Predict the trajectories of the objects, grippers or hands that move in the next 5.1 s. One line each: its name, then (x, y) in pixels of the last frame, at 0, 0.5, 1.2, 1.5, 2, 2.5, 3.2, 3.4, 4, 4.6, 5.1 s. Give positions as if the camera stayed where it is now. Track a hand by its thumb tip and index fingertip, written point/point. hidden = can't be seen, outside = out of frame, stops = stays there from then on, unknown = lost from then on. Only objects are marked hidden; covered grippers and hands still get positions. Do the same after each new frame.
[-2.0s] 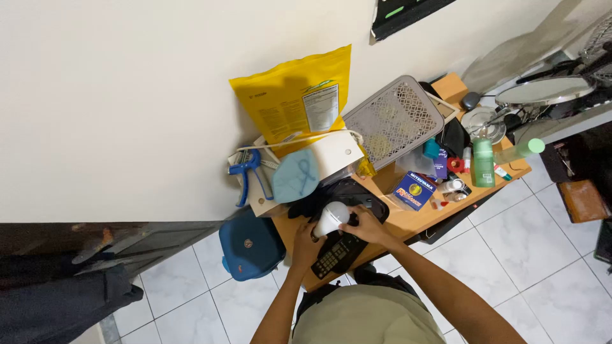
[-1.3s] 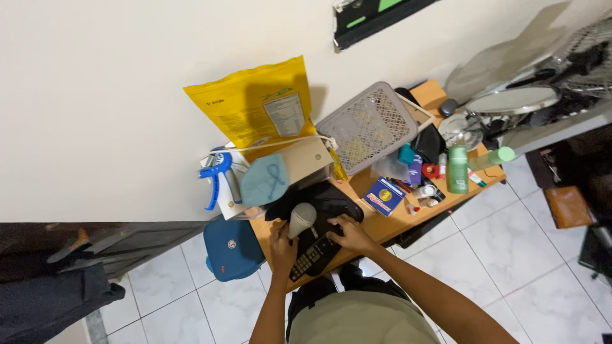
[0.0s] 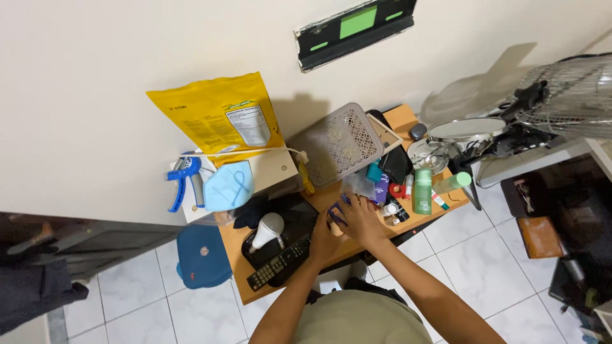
large cylindrical white light bulb: hidden hidden (345, 210) (344, 212) (342, 216) (343, 215) (350, 214) (351, 211) (325, 214) (342, 194) (341, 219)
blue cardboard light bulb box: (339, 212) (345, 212) (349, 216) (348, 217) (343, 218) (341, 220) (333, 222) (327, 223) (325, 228) (324, 233) (324, 233)
small translucent plastic bulb cap: hidden hidden hidden hidden hidden hidden hidden (331, 230) (323, 242) (307, 247) (315, 237)
left hand: (351, 233)/(331, 205) (352, 231)/(328, 206) (352, 232)/(332, 205) (350, 232)/(330, 204) (353, 235)/(335, 210) (348, 233)/(330, 205) (349, 238)/(324, 204) (346, 246)/(318, 210) (321, 244)/(328, 239) (312, 250)/(305, 240) (318, 241)/(311, 228)
right hand: (337, 221)/(340, 200) (354, 199)/(354, 180) (350, 231)/(344, 215) (353, 225)/(349, 212) (348, 224)/(348, 208) (340, 234)/(347, 208) (353, 225)/(362, 198) (362, 213)/(366, 191) (322, 230)/(337, 191) (332, 209)/(362, 175) (334, 230)/(359, 199)

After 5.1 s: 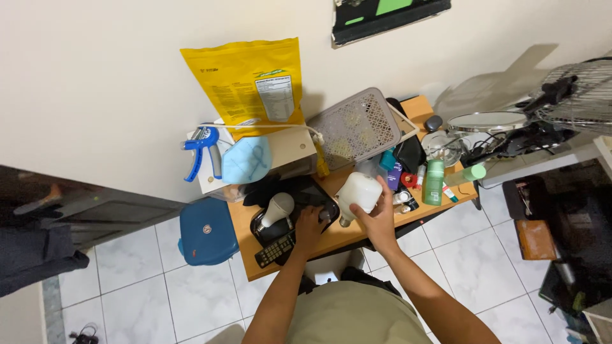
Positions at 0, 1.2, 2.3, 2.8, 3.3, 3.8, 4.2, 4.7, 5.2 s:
large cylindrical white light bulb: (359, 196) (299, 206) outside outside outside outside outside outside outside
left hand: (328, 221)/(322, 207) (256, 231)/(253, 222) outside outside outside outside outside stops
right hand: (352, 206)/(378, 177) (301, 225)/(309, 179) outside outside outside outside outside outside outside

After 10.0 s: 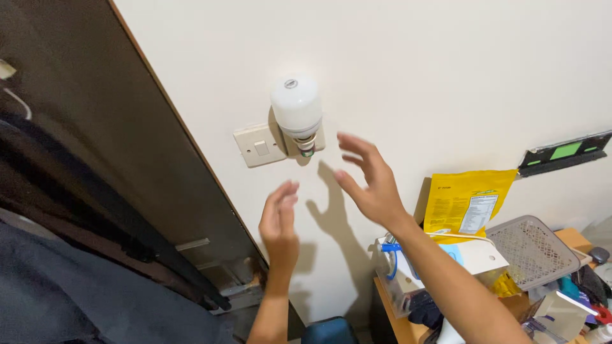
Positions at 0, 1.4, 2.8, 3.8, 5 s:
small round white light bulb: hidden (455, 316) (431, 307) (432, 302) (459, 292)
small translucent plastic bulb cap: hidden (538, 316) (538, 316) (506, 315) (523, 318)
left hand: (287, 202)/(288, 184) (447, 342)/(445, 338) (430, 328)/(416, 309) (450, 326)/(438, 313) (479, 317)/(460, 299)
right hand: (336, 175)/(348, 134) (484, 342)/(477, 334) outside/(487, 334) (485, 335)/(486, 315) (492, 331)/(491, 320)

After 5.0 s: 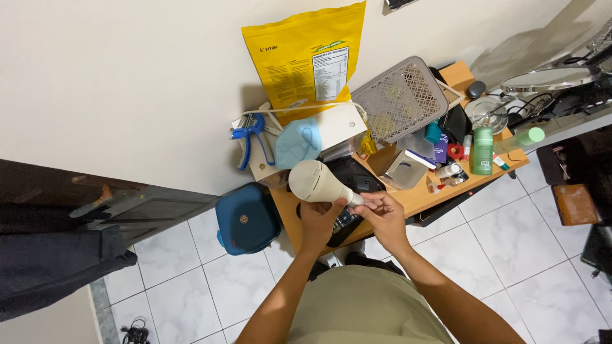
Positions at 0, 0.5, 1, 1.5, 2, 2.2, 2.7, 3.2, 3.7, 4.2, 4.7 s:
small round white light bulb: (320, 184) (377, 189) (432, 186) (422, 172) (415, 172) (416, 172) (423, 170) (423, 170) hidden hidden hidden
blue cardboard light bulb box: (405, 170) (405, 170) (416, 167) (417, 173) (412, 173) (412, 173) (419, 171) (411, 172) stops
left hand: (343, 201)/(330, 187) (374, 211)/(355, 177) (394, 182)/(391, 154) (394, 168)/(393, 165) (396, 171)/(394, 166) (397, 171)/(395, 166) (406, 178)/(401, 160) (407, 183)/(400, 160) (405, 195)/(388, 163) (404, 194)/(388, 159) (391, 193)/(386, 165)
right hand: (360, 208)/(361, 198) (372, 215)/(397, 171) (405, 201)/(440, 174) (404, 192)/(423, 167) (403, 190)/(417, 162) (411, 182)/(420, 165) (433, 183)/(459, 163) (419, 182)/(426, 166) (409, 192)/(410, 176) stops

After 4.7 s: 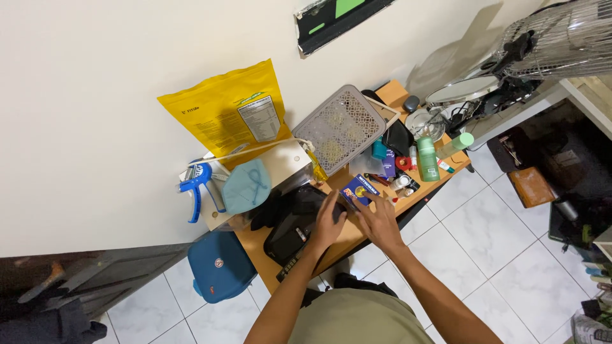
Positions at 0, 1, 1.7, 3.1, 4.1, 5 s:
black remote control: (292, 265) (301, 254) (303, 256) (286, 238) (288, 237) (283, 235)
left hand: (346, 214)/(335, 189) (290, 259)/(285, 249) (296, 269)/(292, 256) (298, 250)/(292, 231) (292, 243)/(291, 230) (299, 246)/(291, 229)
right hand: (358, 215)/(355, 198) (323, 238)/(320, 224) (328, 245)/(317, 229) (304, 233)/(302, 218) (302, 236)/(301, 223) (298, 240)/(302, 241)

